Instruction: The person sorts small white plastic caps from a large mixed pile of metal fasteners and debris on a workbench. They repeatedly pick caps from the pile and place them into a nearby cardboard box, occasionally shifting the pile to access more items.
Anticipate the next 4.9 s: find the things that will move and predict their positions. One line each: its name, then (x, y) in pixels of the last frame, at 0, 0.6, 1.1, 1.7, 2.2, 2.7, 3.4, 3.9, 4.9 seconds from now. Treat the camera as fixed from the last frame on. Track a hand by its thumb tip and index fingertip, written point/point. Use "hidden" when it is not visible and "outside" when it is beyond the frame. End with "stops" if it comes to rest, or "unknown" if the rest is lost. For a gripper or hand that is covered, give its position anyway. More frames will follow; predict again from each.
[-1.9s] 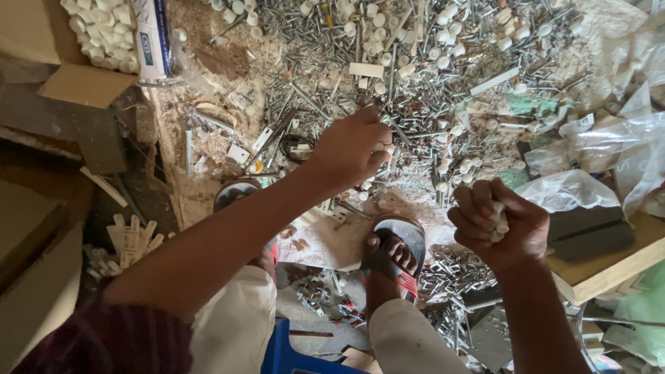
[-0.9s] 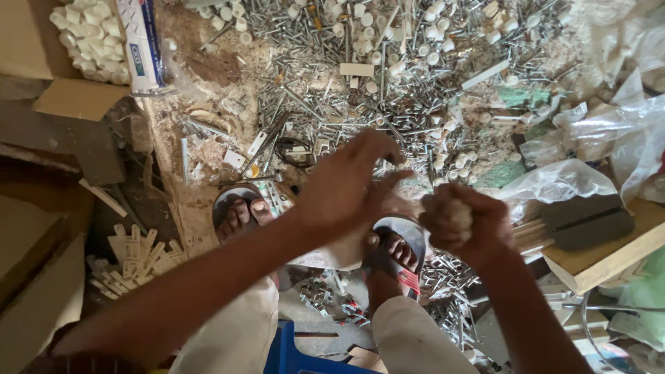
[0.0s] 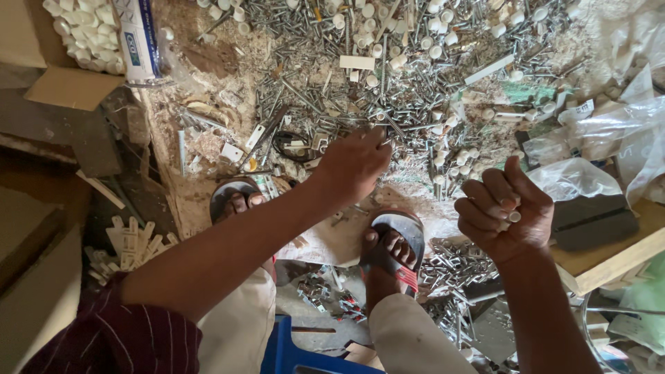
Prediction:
handful of white plastic caps: (506, 215) (510, 216) (505, 215) (479, 211) (457, 207) (480, 204) (488, 208) (491, 207) (480, 205)
left hand: (369, 168)/(376, 158) (397, 177)/(388, 158) (364, 198)/(364, 178) (425, 241)/(467, 190) (396, 197)/(391, 161) (366, 196)/(379, 164) (361, 185)/(365, 180) (275, 187)/(274, 205) (337, 179)/(329, 170)
right hand: (519, 155)/(516, 206) (521, 158)/(518, 208) (515, 159)/(512, 209) (409, 190)/(392, 194) (455, 163)/(450, 198) (483, 160)/(477, 202) (492, 161)/(486, 206) (495, 163)/(490, 207) (480, 160)/(478, 204)

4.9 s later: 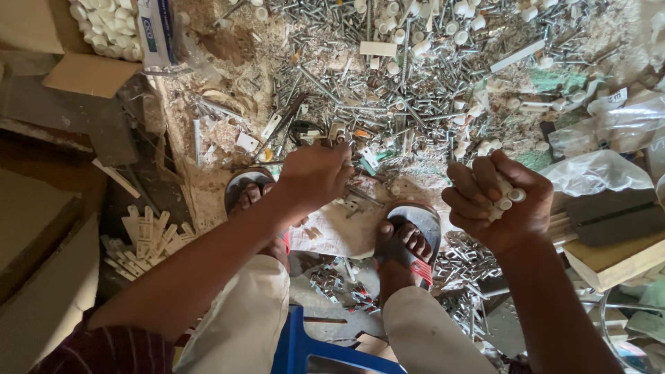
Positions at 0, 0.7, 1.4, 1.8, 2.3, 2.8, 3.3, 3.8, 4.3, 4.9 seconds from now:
handful of white plastic caps: (505, 197) (506, 198) (513, 199) (517, 201) (517, 202) (518, 201) (521, 203) (507, 195) (502, 195) (509, 198)
few white plastic caps: hidden (312, 199) hidden hidden hidden hidden (324, 189) hidden hidden hidden
left hand: (352, 170)/(345, 160) (324, 178)/(327, 203) (389, 215)/(404, 186) (389, 197)/(393, 190) (389, 195)/(396, 183) (400, 189)/(402, 179) (344, 174)/(335, 194) (299, 157)/(308, 157) (321, 156)/(308, 138) (314, 147)/(306, 136)
right hand: (506, 151)/(503, 196) (508, 151)/(505, 197) (512, 153)/(510, 201) (519, 156)/(517, 204) (519, 156)/(518, 206) (519, 157)/(518, 205) (526, 158)/(525, 210) (506, 150)/(511, 200) (499, 150)/(504, 196) (509, 154)/(510, 204)

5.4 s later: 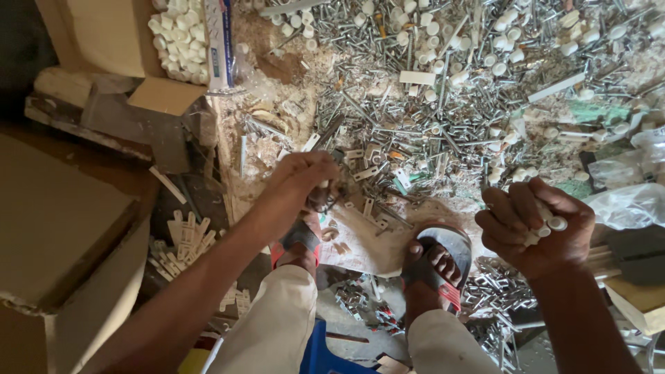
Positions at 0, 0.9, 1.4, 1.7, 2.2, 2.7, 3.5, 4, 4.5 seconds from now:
handful of white plastic caps: (545, 223) (462, 236) (430, 242) (413, 242) (524, 213) (567, 223) (413, 75) outside hidden
thin black ring: (330, 193) (366, 204) (394, 205) (431, 185) (496, 149) (565, 111) hidden hidden hidden
few white plastic caps: (322, 185) (335, 203) (346, 222) (342, 226) (269, 174) (151, 72) hidden hidden hidden
left hand: (335, 166)/(333, 181) (341, 190)/(351, 204) (358, 210)/(352, 230) (360, 217)/(352, 235) (273, 160)/(273, 178) (105, 15)/(129, 54) (134, 106)/(188, 110) (275, 176)/(282, 200) (286, 196)/(298, 204)
right hand: (545, 182)/(546, 227) (446, 201)/(451, 234) (416, 207)/(401, 234) (396, 229)/(386, 244) (509, 177)/(496, 175) (564, 165)/(574, 209) (392, 39)/(395, 71) outside outside

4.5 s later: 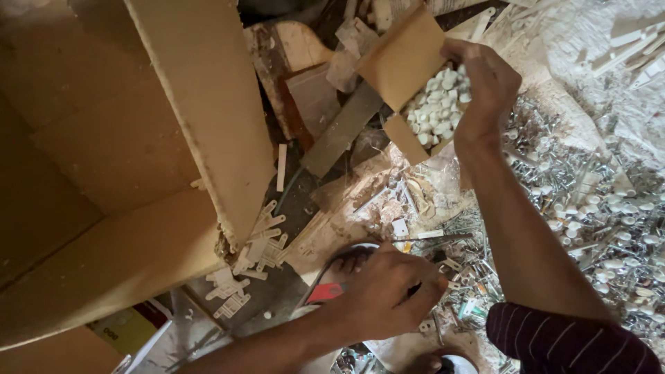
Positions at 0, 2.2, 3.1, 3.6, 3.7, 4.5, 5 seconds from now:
left hand: (438, 290)/(432, 297) (232, 229)/(251, 224) outside outside outside (510, 362)/(530, 357) (498, 347)/(534, 342)
right hand: (473, 52)/(453, 43) outside outside outside outside (528, 371)/(560, 363) (509, 359)/(530, 354)

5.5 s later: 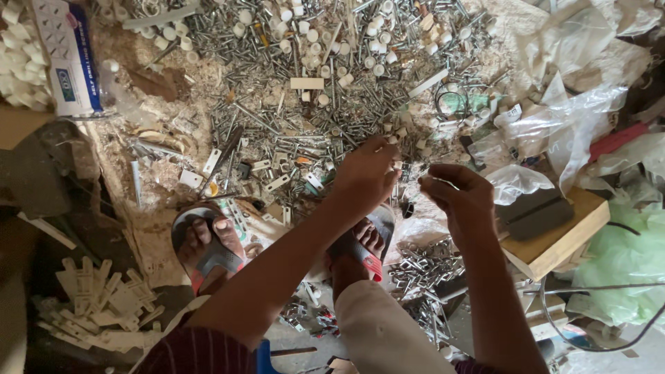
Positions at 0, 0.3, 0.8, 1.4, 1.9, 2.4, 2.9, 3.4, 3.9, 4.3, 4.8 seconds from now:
handful of white plastic caps: hidden (461, 183) (444, 173) (426, 161) (434, 176) (443, 191) (453, 208) (447, 207) (419, 196) (412, 200) (416, 207)
left hand: (400, 172)/(397, 157) (396, 179)/(392, 151) (388, 169)/(388, 156) (402, 176)/(401, 153) (461, 263)/(485, 232) (460, 204)/(443, 189) (403, 138)/(406, 127) (381, 164)/(384, 151) (421, 203)/(440, 161) (418, 179)/(412, 149) (417, 184)/(413, 181)
right hand: (433, 180)/(436, 168) (472, 171)/(466, 172) (403, 143)/(425, 132) (420, 161)/(427, 151) (460, 198)/(450, 214) (446, 194)/(434, 191) (465, 186)/(461, 198) (459, 184)/(456, 195) (431, 179)/(407, 170) (427, 178)/(406, 173) (424, 181)/(410, 180)

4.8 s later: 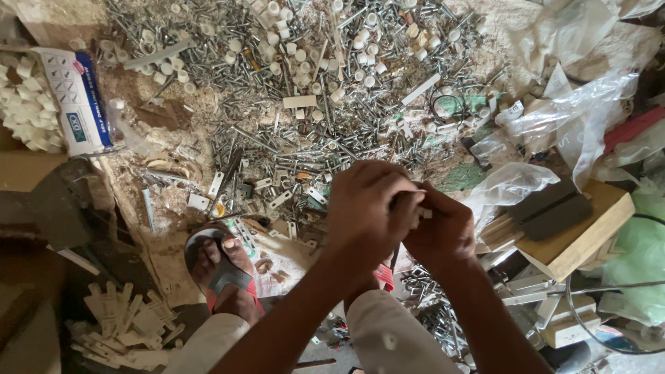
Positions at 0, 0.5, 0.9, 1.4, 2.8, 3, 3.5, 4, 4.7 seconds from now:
handful of white plastic caps: (423, 213) (457, 212) (449, 211) (450, 216) (448, 211) (449, 212) (453, 215) (448, 215) (447, 211)
left hand: (416, 192)/(412, 189) (322, 162)/(312, 122) (389, 134)/(391, 128) (374, 136)/(373, 136) (441, 224)/(438, 209) (460, 245)/(457, 210) (370, 196)/(381, 172) (371, 198)/(372, 187) (453, 234)/(450, 215)
right hand: (429, 186)/(414, 186) (475, 186)/(468, 196) (468, 186)/(461, 197) (468, 190)/(462, 204) (469, 186)/(448, 187) (459, 196)/(437, 197) (470, 190)/(458, 199) (467, 189)/(454, 200) (466, 186)/(444, 187)

